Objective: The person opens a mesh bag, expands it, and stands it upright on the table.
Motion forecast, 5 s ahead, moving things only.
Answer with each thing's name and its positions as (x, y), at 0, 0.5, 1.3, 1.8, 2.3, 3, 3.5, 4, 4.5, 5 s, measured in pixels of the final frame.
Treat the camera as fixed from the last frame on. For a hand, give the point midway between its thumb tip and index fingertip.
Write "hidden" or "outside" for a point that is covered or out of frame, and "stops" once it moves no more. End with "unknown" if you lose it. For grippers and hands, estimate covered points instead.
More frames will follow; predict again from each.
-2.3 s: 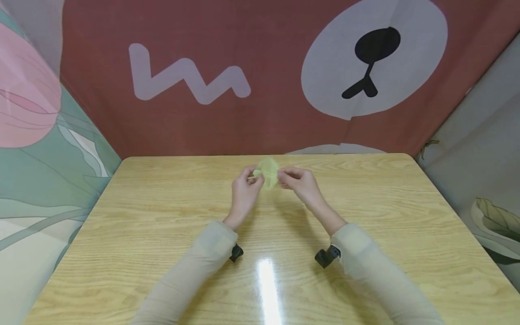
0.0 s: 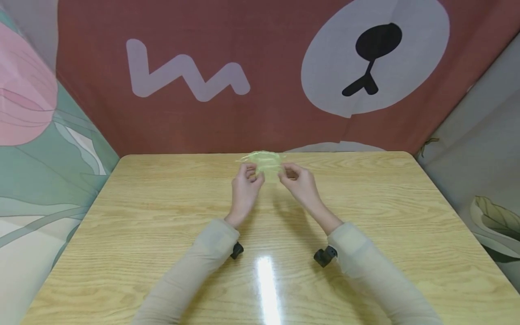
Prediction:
light green mesh drawstring bag: (267, 165) (268, 166) (266, 161) (270, 162) (268, 157) (268, 157) (270, 152) (272, 160) (270, 153) (272, 154)
right hand: (282, 169) (283, 174) (284, 169) (289, 169) (286, 168) (289, 167) (284, 164) (283, 169) (285, 162) (285, 159)

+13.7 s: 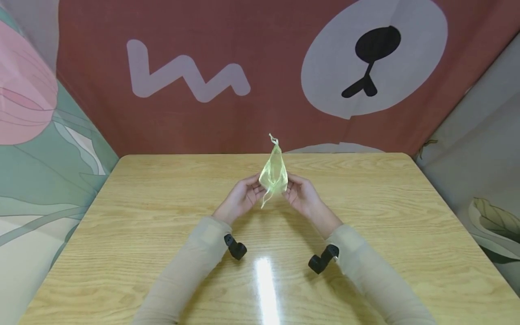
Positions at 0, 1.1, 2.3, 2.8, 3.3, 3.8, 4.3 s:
light green mesh drawstring bag: (274, 173) (274, 180) (273, 184) (272, 192) stops
left hand: (264, 175) (264, 184) (264, 174) (266, 185) (262, 187) stops
right hand: (287, 174) (286, 183) (283, 185) (280, 190) (284, 179) (279, 181) (278, 187)

